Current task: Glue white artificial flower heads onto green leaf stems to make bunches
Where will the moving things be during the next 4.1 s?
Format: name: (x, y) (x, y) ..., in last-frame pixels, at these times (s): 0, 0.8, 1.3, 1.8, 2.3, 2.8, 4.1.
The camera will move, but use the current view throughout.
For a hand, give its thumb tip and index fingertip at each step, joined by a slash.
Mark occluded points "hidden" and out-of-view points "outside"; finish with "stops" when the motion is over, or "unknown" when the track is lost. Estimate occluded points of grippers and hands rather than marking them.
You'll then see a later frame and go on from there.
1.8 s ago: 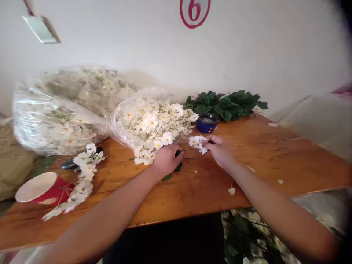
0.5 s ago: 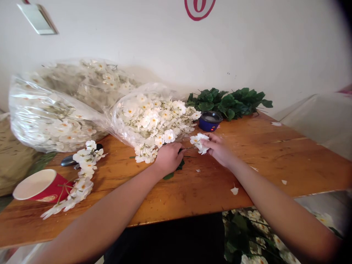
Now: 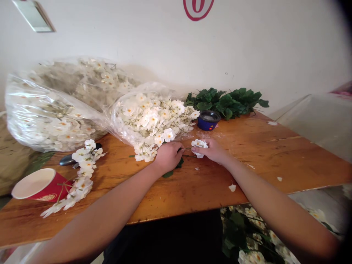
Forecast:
left hand: (184, 149)/(183, 152) (183, 150)/(183, 152) (185, 152)/(182, 153) (182, 149)/(179, 154) (181, 150)/(178, 154) (180, 150)/(179, 153) (190, 212)/(194, 213)
right hand: (192, 149)/(195, 151) (189, 149)/(191, 151) (191, 148)/(191, 147) (193, 150)/(194, 150) (192, 151)/(194, 150) (189, 152)/(193, 153) (222, 204)/(188, 176)

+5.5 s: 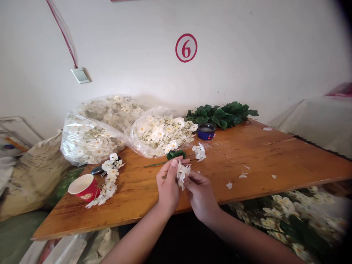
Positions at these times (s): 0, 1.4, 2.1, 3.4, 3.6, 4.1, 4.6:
white flower sprig: (183, 173) (203, 121) (204, 120) (229, 27) (222, 51) (209, 114) (204, 120)
left hand: (174, 163)/(182, 159) (185, 162)/(187, 160) (187, 159)/(187, 159) stops
right hand: (182, 178)/(180, 171) (205, 121)/(204, 122) (206, 120)/(206, 120) (232, 23)/(239, 24) (223, 50)/(228, 47) (211, 114)/(211, 114) (205, 120)/(205, 120)

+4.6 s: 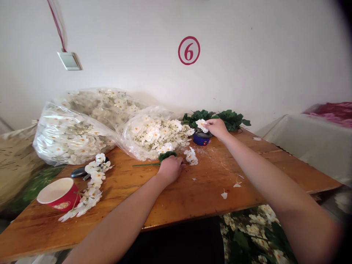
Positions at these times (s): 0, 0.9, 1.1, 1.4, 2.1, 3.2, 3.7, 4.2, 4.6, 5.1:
green leaf stem: (168, 156) (168, 159) (168, 159) (168, 159) (168, 158) (167, 156) (166, 159) (165, 160) (165, 160) (164, 162)
white flower sprig: (202, 125) (199, 147) (202, 146) (200, 147) (199, 147) (197, 151) (195, 150) (194, 151) (196, 154) (192, 155)
right hand: (203, 125)/(203, 125) (201, 148)/(200, 144) (203, 147)/(202, 144) (201, 147)/(200, 145) (200, 148)/(199, 146) (194, 157)/(193, 154) (192, 155)/(191, 155) (191, 155)/(189, 155) (190, 160)/(189, 156) (188, 161)/(187, 157)

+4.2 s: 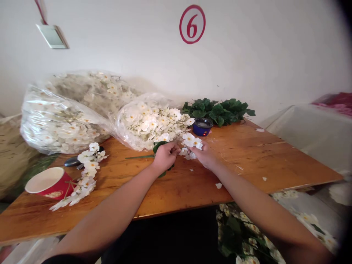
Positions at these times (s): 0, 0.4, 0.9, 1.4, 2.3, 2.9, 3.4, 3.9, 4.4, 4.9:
white flower sprig: (188, 153) (188, 153) (188, 153) (188, 153) (188, 153) (188, 153) (188, 153) (192, 143) (196, 141) (202, 139)
white flower sprig: (192, 142) (194, 145) (190, 146) (187, 147) (189, 145) (188, 144) (190, 136) (186, 127) (185, 125) (194, 128)
left hand: (178, 151)/(178, 154) (182, 152)/(179, 155) (179, 156)/(177, 157) (180, 157)/(177, 158) (177, 156)/(180, 159) (177, 154)/(179, 158) (179, 148)/(178, 153) (177, 140)/(176, 145) (177, 140)/(176, 143) (178, 164)/(186, 158)
right hand: (188, 146)/(187, 145) (188, 151)/(187, 147) (185, 152)/(185, 148) (185, 154)/(183, 148) (187, 151)/(186, 149) (186, 150)/(184, 144) (195, 139)/(194, 142) (188, 150)/(185, 139) (191, 143)/(189, 144) (197, 140)/(197, 141)

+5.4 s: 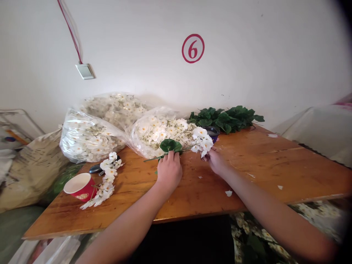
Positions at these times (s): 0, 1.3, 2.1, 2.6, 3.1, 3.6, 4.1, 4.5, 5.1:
green leaf stem: (171, 147) (177, 160) (182, 176) (177, 173) stops
white flower sprig: (202, 147) (200, 151) (201, 156) (198, 157) (195, 159) (192, 160) stops
white flower sprig: (201, 136) (213, 156) (222, 161) (218, 163) (214, 165) (209, 167) stops
white flower sprig: hidden hidden hidden hidden hidden (187, 141) (178, 142) (181, 141) (181, 136)
left hand: (178, 162)/(178, 156) (173, 160)/(176, 161) (182, 166)/(183, 169) (180, 167)/(180, 166) (183, 165)/(184, 163) (184, 167)/(185, 163) (184, 170)/(185, 166) (188, 160)/(184, 160) (189, 164)/(185, 162)

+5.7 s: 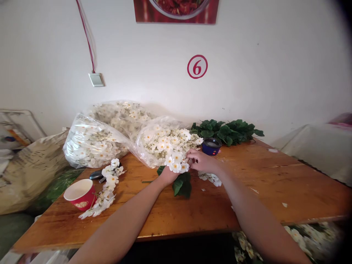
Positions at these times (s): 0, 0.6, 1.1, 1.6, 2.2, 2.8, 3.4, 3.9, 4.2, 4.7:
white flower sprig: (177, 163) (178, 164) (178, 167) (177, 167) (194, 147) (211, 132) (208, 135) (209, 135) (212, 131) (224, 113)
left hand: (186, 167)/(187, 161) (183, 168)/(186, 162) (182, 171)/(183, 165) (181, 170)/(183, 167) (187, 169)/(187, 172) (187, 172)/(186, 174) stops
right hand: (191, 165)/(188, 166) (184, 177)/(179, 153) (184, 172)/(178, 164) (183, 166)/(179, 170) (194, 150)/(198, 151) (210, 131)/(212, 132) (208, 134)/(208, 134) (210, 133)/(210, 134) (213, 129)/(213, 130) (223, 112)/(224, 113)

